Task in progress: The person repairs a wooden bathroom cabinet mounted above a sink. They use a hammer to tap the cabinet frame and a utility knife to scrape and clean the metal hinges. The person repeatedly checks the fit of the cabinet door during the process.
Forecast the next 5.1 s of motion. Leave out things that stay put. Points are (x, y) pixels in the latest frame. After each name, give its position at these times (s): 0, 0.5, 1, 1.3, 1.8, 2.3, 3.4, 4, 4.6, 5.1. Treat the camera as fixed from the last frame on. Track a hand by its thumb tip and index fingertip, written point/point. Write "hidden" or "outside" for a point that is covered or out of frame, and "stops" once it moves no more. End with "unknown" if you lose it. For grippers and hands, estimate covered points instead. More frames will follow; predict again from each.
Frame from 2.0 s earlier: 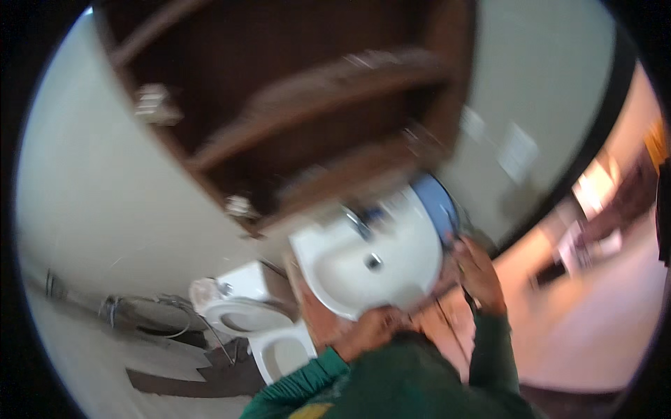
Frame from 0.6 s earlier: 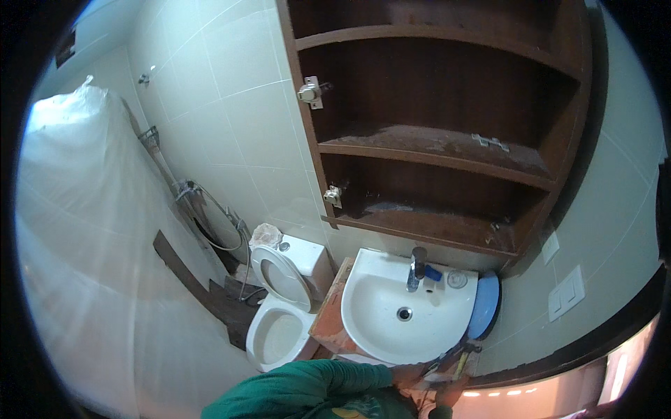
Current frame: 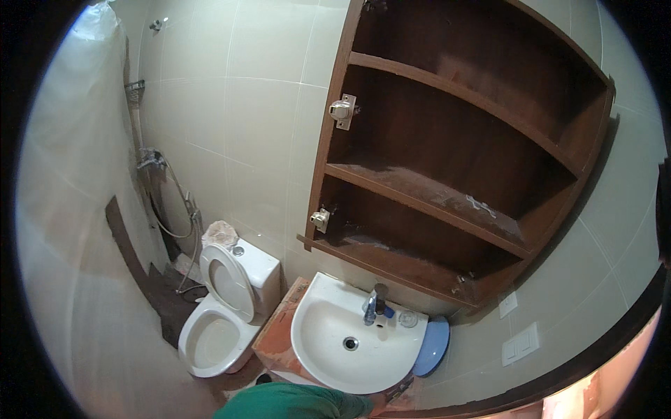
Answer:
claw hammer with yellow and black handle: (431, 403) (476, 399) (451, 156) (403, 103) (402, 99) (404, 105) (448, 128) (412, 118) (422, 137) (408, 115)
left hand: (409, 406)/(412, 393) (399, 398)/(399, 389) (380, 90)/(345, 71) (386, 85)/(367, 75) (387, 83)/(371, 85) (387, 86)/(370, 88) (378, 77)/(364, 66) (365, 77)/(356, 68) (368, 60)/(368, 58) (378, 88)/(364, 66)
right hand: outside (442, 408)/(459, 401) (439, 195)/(451, 152) (407, 132)/(408, 87) (407, 124)/(404, 79) (409, 131)/(406, 89) (419, 138)/(441, 115) (407, 120)/(406, 143) (417, 138)/(413, 137) (397, 127)/(412, 99)

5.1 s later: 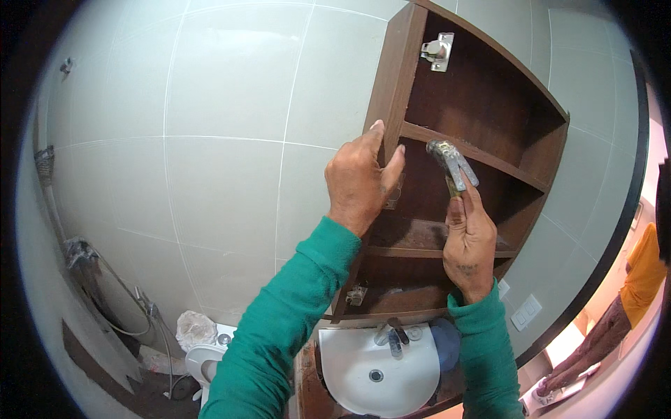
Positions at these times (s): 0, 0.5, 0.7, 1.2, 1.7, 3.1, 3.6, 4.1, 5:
claw hammer with yellow and black handle: (455, 188) (389, 159) (390, 164) (388, 163) (422, 177) (520, 223) (464, 406) (441, 399) (445, 415)
left hand: (399, 150)/(378, 122) (408, 151)/(388, 125) (407, 150)/(387, 125) (408, 149)/(388, 123) (405, 146)/(382, 124) (409, 112)/(373, 114) unknown
right hand: (449, 201)/(453, 169) (437, 186)/(445, 158) (438, 190)/(446, 164) (440, 188)/(447, 163) (452, 196)/(455, 175) (476, 230)/(468, 208) (456, 407)/(459, 402) (432, 405)/(440, 397) outside/(445, 415)

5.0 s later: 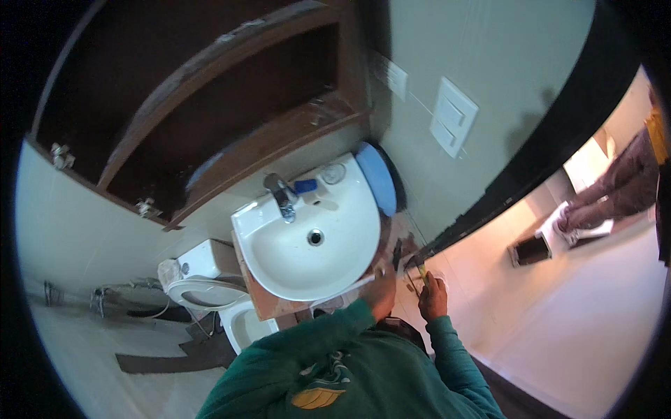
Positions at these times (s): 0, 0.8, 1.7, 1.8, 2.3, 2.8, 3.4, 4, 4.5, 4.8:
claw hammer with yellow and black handle: (424, 275) (416, 221) (387, 269) stops
black utility knife: (396, 255) (272, 265) (95, 98) (96, 64) (79, 68) (72, 80) (60, 91) (62, 77) (88, 48) (75, 54)
left hand: (394, 290)/(386, 265) (292, 304)/(271, 295) (89, 182)/(66, 174) (83, 143)/(55, 147) (97, 116)/(64, 124) (97, 115)/(63, 123) (74, 140)/(48, 140) (65, 125)/(56, 120) unknown
right hand: (424, 290)/(427, 272) (406, 244)/(409, 231) unknown

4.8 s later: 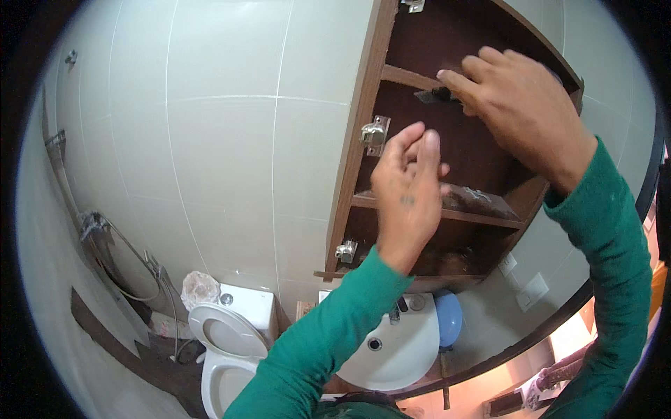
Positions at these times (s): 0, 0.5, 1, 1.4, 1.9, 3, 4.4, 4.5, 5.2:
black utility knife: (445, 95) (420, 78) (405, 76) (429, 63) (459, 48) (570, 196) (545, 250) (544, 252) (491, 285)
left hand: (427, 129)/(420, 125) (415, 82)/(423, 86) (403, 72)/(417, 74) (407, 66)/(417, 66) (416, 99)/(399, 93) (323, 68)/(293, 61) (389, 78)/(361, 66) (387, 75)/(362, 66) (368, 45)/(336, 61)
right hand: (472, 100)/(451, 73) (447, 76)/(429, 60) (432, 74)/(443, 69) (408, 52)/(418, 48) (498, 46)/(471, 26) (568, 206)/(575, 179) (542, 255)/(544, 241) (542, 256)/(544, 242) (490, 292)/(493, 282)

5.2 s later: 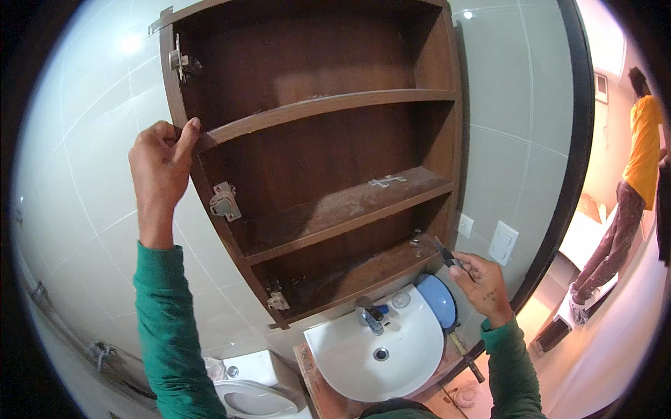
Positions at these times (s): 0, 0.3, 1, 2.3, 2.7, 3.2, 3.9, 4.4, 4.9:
black utility knife: (453, 262) (448, 284) (444, 352) (273, 170) (250, 163) (253, 171) (255, 179) stops
left hand: (199, 117)/(186, 146) (208, 121)/(194, 137) (171, 151)/(162, 134) (218, 169)/(207, 169) (219, 167)/(206, 160) stops
right hand: (453, 270)/(456, 256) (450, 289)/(450, 281) (441, 357)/(449, 340) (266, 162)/(266, 171) (241, 155)/(241, 146) (237, 153)/(236, 149) (233, 154)/(234, 152) stops

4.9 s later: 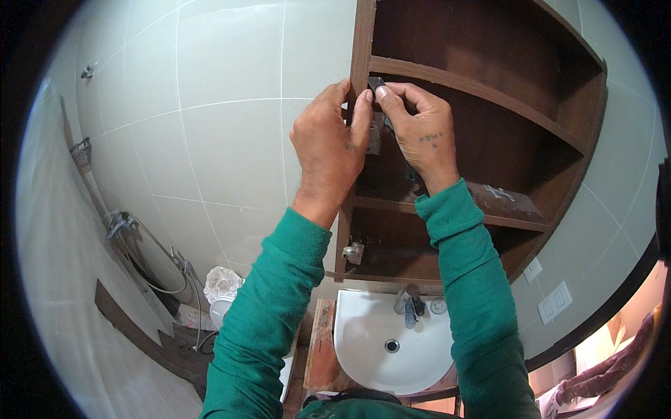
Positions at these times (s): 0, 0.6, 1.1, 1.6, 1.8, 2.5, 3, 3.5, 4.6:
black utility knife: (391, 126) (392, 128) (393, 126) (395, 128) (402, 133) (396, 117) (422, 98) (411, 77) (473, 99)
left hand: (366, 93)/(349, 84) (366, 91)/(349, 85) (366, 92)/(350, 85) (367, 99)/(352, 81) (369, 100)/(354, 79) (373, 98)/(357, 82) (372, 101)/(354, 88) (382, 96)/(353, 94) (365, 39)/(380, 42)
right hand: (382, 88)/(379, 87) (384, 92)/(378, 91) (384, 90)/(381, 90) (384, 89)/(382, 89) (387, 88)/(380, 92) (391, 91)/(389, 92) (407, 77)/(407, 80) (402, 64)/(415, 68) (463, 73)/(466, 83)

